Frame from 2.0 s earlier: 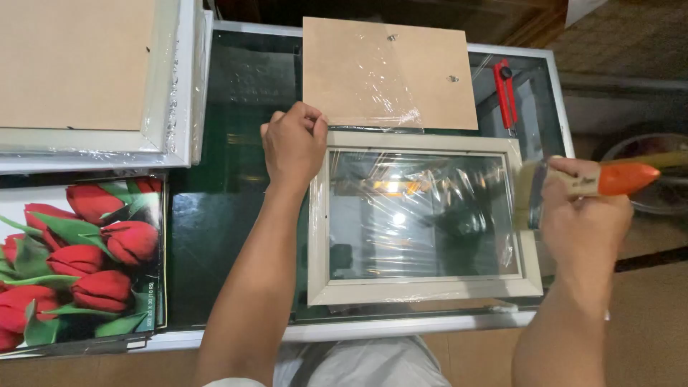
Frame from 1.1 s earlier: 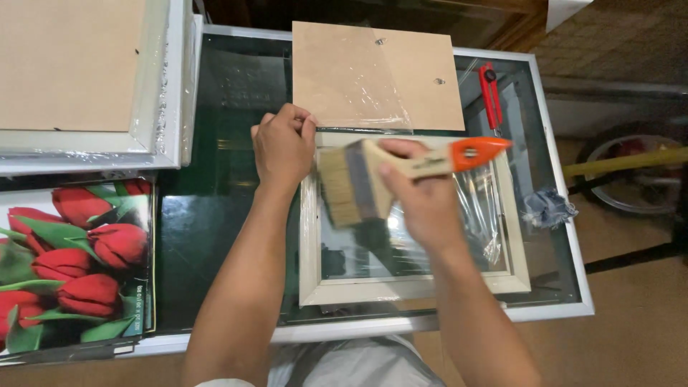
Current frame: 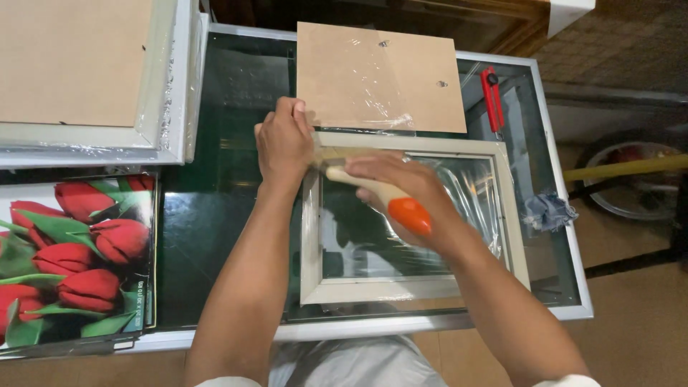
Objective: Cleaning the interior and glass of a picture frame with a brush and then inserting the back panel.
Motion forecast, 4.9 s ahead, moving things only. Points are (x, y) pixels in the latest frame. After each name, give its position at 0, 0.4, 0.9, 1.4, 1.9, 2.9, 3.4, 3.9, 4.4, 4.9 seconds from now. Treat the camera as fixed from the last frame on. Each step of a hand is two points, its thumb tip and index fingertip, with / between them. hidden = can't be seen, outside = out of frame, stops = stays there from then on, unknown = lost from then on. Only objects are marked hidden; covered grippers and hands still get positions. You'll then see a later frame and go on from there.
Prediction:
paintbrush with orange-tipped wooden handle: (368, 185) (406, 270) (440, 292) (486, 267) (530, 257) (447, 240) (450, 217) (579, 197) (519, 168) (348, 144)
left hand: (301, 107)/(298, 109) (317, 110)/(305, 109) (339, 134)/(316, 119) (338, 134)/(315, 119) (338, 129)/(316, 117) (335, 132)/(313, 116) (335, 131)/(312, 116) (336, 130)/(315, 119) (317, 118)/(312, 118) (317, 128)/(313, 121)
right hand: (359, 198)/(348, 174) (401, 287)/(401, 286) (440, 308)/(424, 289) (484, 284)/(453, 274) (519, 276)/(494, 274) (423, 232)/(428, 219) (421, 212)/(424, 195) (562, 195)/(560, 187) (503, 163)/(507, 148) (337, 154)/(336, 143)

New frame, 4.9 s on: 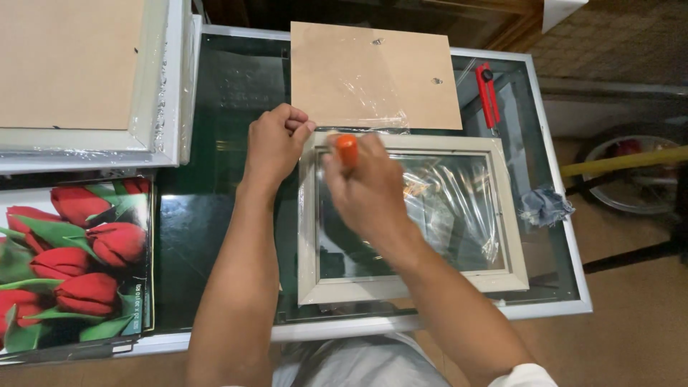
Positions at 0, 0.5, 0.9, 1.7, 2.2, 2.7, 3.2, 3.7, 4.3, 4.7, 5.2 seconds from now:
paintbrush with orange-tipped wooden handle: (340, 148) (565, 159) (358, 172) (359, 247) (367, 190) (409, 179) (450, 174) (492, 173) (526, 179) (561, 289) (464, 226)
right hand: (329, 159)/(328, 147) (554, 151)/(553, 145) (337, 176)/(332, 156) (349, 266)/(329, 246) (363, 203)/(348, 184) (405, 196)/(393, 174) (443, 191)/(431, 173) (482, 186)/(471, 166) (516, 198)/(501, 180) (542, 308)/(515, 283) (439, 218)/(440, 205)

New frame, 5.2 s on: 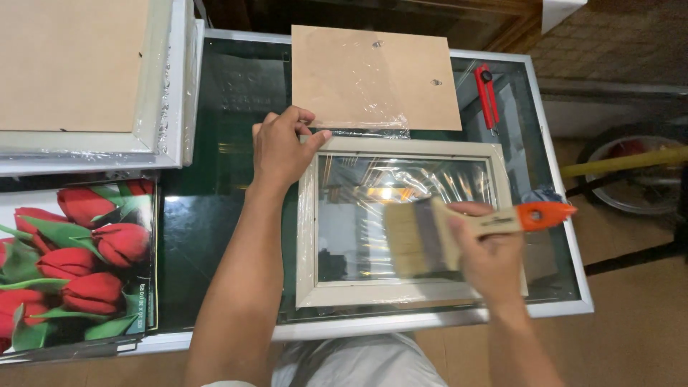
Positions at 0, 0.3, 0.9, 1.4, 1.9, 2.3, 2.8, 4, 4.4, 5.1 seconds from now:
paintbrush with orange-tipped wooden handle: (471, 228) (584, 207) (555, 173) (417, 157) (417, 194) (384, 310) (424, 193) (394, 114) (418, 194) (443, 119)
left hand: (326, 139)/(312, 123) (326, 138)/(318, 132) (323, 134)/(314, 139) (314, 133)/(313, 129) (313, 127)/(313, 126) (317, 130)/(316, 127) (425, 209)/(420, 154) (399, 134)/(386, 119) (426, 211)/(409, 198) (462, 123)/(468, 108)
right hand: (445, 219)/(447, 207) (569, 200)/(577, 190) (544, 163)/(543, 159) (404, 154)/(403, 140) (409, 205)/(400, 182) (370, 327)/(359, 308) (419, 216)/(420, 190) (480, 144)/(473, 143) (476, 148)/(469, 145) (481, 142)/(469, 148)

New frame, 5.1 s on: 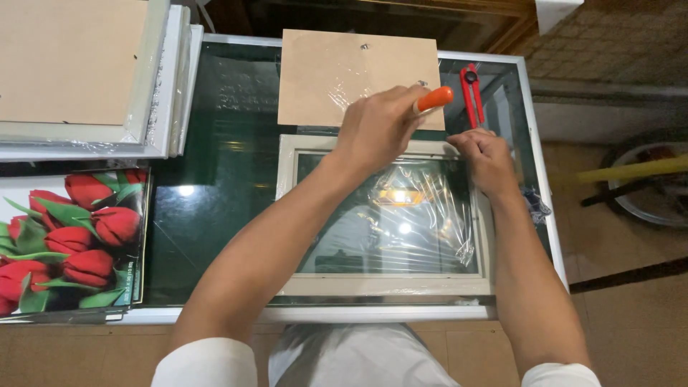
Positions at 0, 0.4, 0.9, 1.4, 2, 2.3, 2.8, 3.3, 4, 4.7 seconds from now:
paintbrush with orange-tipped wooden handle: (403, 116) (437, 182) (469, 215) (469, 224) (428, 166) (280, 157) (436, 197) (397, 207) (329, 219) (286, 204)
left hand: (422, 120)/(425, 105) (442, 203)/(425, 195) (471, 226)/(455, 213) (471, 246)/(453, 231) (433, 170)/(435, 153) (292, 168)/(296, 149) (445, 207)/(448, 190) (409, 221)/(412, 195) (349, 236)/(351, 213) (296, 213)/(297, 209)
right hand: (459, 140)/(448, 145) (469, 133)/(452, 145) (508, 123)/(455, 131) (519, 122)/(467, 118) (516, 122)/(464, 115) (508, 122)/(462, 116) (504, 122)/(461, 118) (498, 122)/(459, 121) (493, 123)/(462, 121) (492, 124)/(460, 122)

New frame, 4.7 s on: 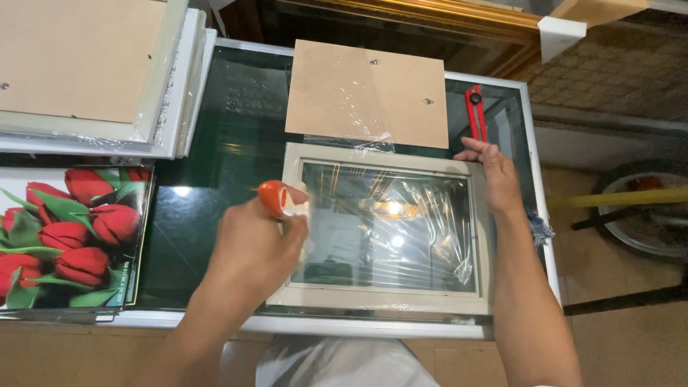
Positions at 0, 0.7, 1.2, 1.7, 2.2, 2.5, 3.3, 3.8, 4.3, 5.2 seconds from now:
paintbrush with orange-tipped wooden handle: (290, 210) (319, 208) (447, 184) (278, 152) (327, 266) (360, 145) (409, 197) (437, 200) (458, 296) (417, 192)
left hand: (300, 220)/(301, 216) (325, 219)/(331, 197) (459, 190)/(460, 173) (288, 173)/(281, 143) (278, 124)/(288, 126) (299, 153)/(296, 148) stops
right hand: (495, 144)/(463, 139) (497, 143)/(463, 139) (507, 145)/(464, 141) (454, 160)/(461, 139) (323, 294)/(347, 282) (340, 162)/(348, 145) (401, 216)/(397, 202) (428, 218)/(426, 209) (448, 313)/(431, 306) (399, 203)/(419, 198)

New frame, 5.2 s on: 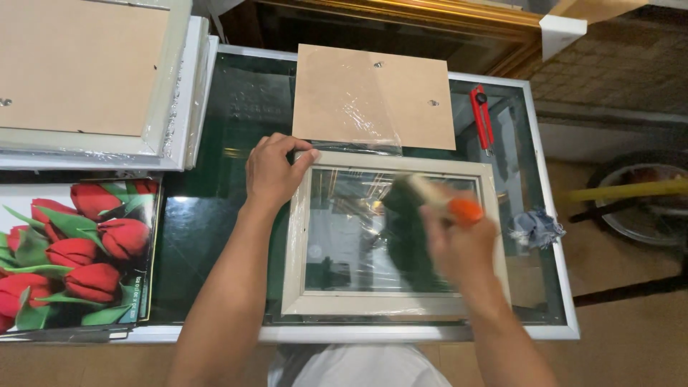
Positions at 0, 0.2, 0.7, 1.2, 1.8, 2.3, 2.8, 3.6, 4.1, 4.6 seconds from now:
paintbrush with orange-tipped wooden handle: (435, 198) (331, 302) (329, 338) (411, 283) (526, 251) (518, 231) (396, 177) (541, 306) (454, 310) (406, 315)
left hand: (313, 157)/(309, 153) (308, 154)/(306, 152) (300, 149)/(296, 150) (301, 150)/(299, 150) (302, 149)/(298, 149) (304, 148)/(300, 151) (308, 147)/(299, 154) (312, 152)/(298, 153) (309, 152)/(296, 156) (305, 147)/(298, 154)
right hand: (418, 209)/(437, 204) (334, 309)/(313, 292) (354, 349)/(312, 328) (396, 302)/(389, 262) (499, 257)/(515, 222) (498, 240)/(498, 216) (380, 188)/(377, 163) (543, 326)/(510, 325) (457, 330)/(425, 318) (398, 316)/(372, 315)

